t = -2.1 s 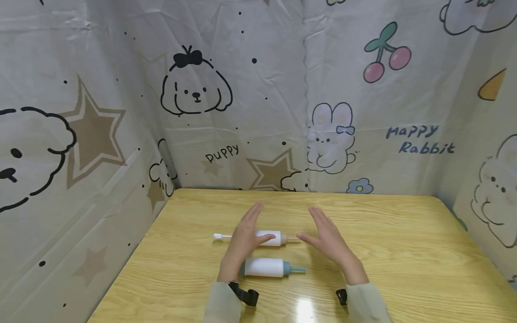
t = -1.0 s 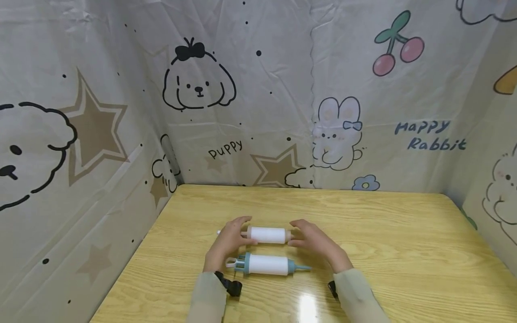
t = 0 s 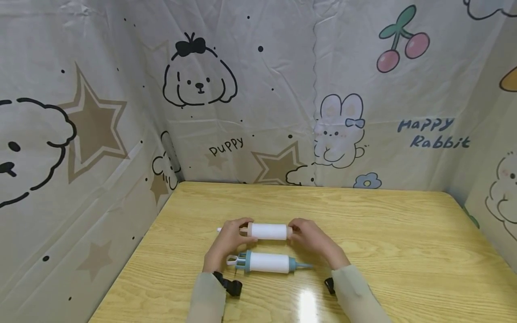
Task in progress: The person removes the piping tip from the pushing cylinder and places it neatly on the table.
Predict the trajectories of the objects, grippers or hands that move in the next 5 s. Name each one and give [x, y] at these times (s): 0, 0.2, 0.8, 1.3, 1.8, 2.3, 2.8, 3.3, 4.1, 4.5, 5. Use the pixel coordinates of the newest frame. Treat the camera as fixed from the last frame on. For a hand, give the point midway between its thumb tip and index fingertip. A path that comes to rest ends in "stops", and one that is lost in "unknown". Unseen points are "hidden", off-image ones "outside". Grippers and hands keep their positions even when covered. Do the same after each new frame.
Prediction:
white and pink piping syringe: [266, 231] [266, 231] [277, 228] [290, 229] [305, 231] [319, 234] [318, 234] [317, 233] [314, 232] stops
pink piping tip: hidden hidden [311, 231] [324, 232] [340, 235] [355, 238] [354, 237] [353, 236] stops
pink screw ring: [289, 232] [291, 232] [302, 230] [315, 231] [331, 234] [345, 237] [344, 237] [343, 234] stops
left hand: [256, 227] [256, 226] [266, 223] [278, 224] [291, 228] [305, 229] [303, 229] [302, 228] stops
right hand: [287, 230] [288, 230] [298, 228] [311, 229] [326, 232] [340, 234] stops

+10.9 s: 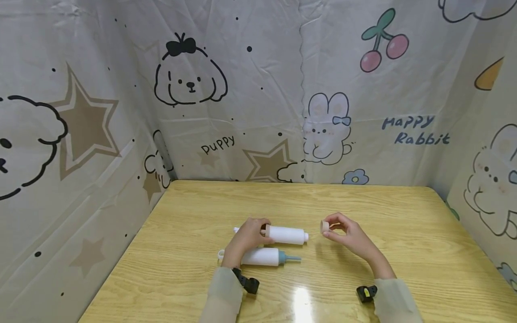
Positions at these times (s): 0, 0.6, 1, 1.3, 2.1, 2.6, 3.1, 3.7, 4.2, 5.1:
pink piping tip: [334, 226] [333, 227] [333, 226] [333, 226] [320, 229] [314, 232] [312, 231] [313, 233] [312, 235] [300, 232]
pink screw ring: [325, 227] [324, 228] [324, 227] [323, 226] [311, 229] [306, 232] stops
left hand: [273, 230] [272, 231] [273, 227] [279, 221] [296, 227] [303, 230] stops
right hand: [321, 225] [320, 226] [320, 226] [319, 225] [308, 229] [304, 231] [312, 226] [316, 234] [312, 236] [306, 230]

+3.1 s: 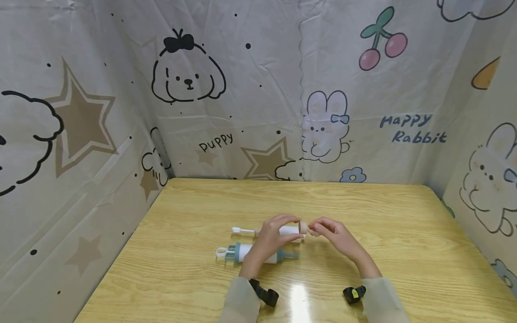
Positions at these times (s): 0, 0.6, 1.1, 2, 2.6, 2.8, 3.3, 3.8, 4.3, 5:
pink piping tip: [310, 229] [311, 230] [310, 233] [298, 230] [297, 229] [295, 228] [297, 227] [307, 228] [317, 228] [329, 228]
pink screw ring: [304, 228] [303, 227] [305, 232] [304, 230] [305, 228] [307, 227] [320, 227] [336, 227] [350, 229] [363, 231]
left hand: [300, 226] [300, 227] [301, 231] [300, 230] [298, 229] [296, 228] [297, 227] [306, 226] [317, 226] [328, 226]
right hand: [310, 224] [314, 232] [310, 234] [305, 227] [303, 226] [304, 226] [317, 225] [333, 225] [346, 226] [360, 228]

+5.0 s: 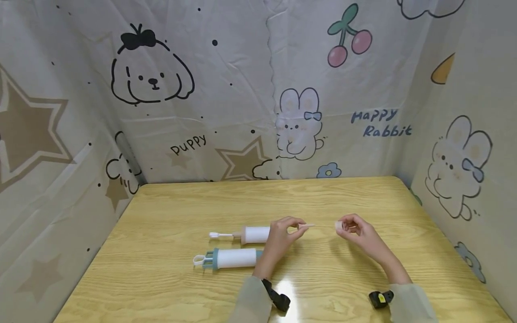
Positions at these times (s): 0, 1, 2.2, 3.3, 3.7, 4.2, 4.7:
pink piping tip: [306, 226] [307, 226] [312, 236] [313, 239] [313, 239] [314, 237] [310, 236]
pink screw ring: [339, 226] [340, 237] stops
left hand: [305, 224] [306, 224] [314, 235] [309, 239] [309, 238] [312, 232] [306, 227]
right hand: [336, 224] [336, 235] [336, 235] [336, 235] [337, 236] [335, 233] [331, 224]

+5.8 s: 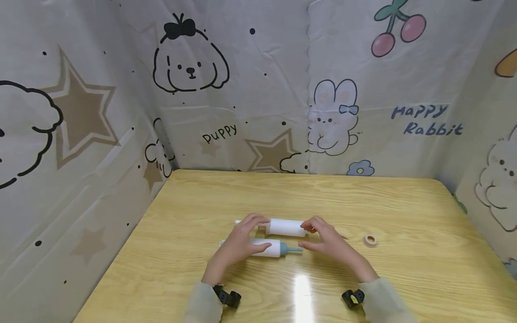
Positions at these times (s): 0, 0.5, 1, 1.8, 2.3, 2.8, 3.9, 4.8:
white and teal piping syringe: [263, 248] [261, 247] [261, 247] [271, 246] [290, 248] [307, 252] [306, 252] [303, 251]
left hand: [269, 231] [249, 239] [243, 243] [252, 243] [270, 244] [284, 247] stops
right hand: [298, 234] [283, 244] [281, 247] [292, 245] [313, 248] [329, 252] [331, 254] [325, 247]

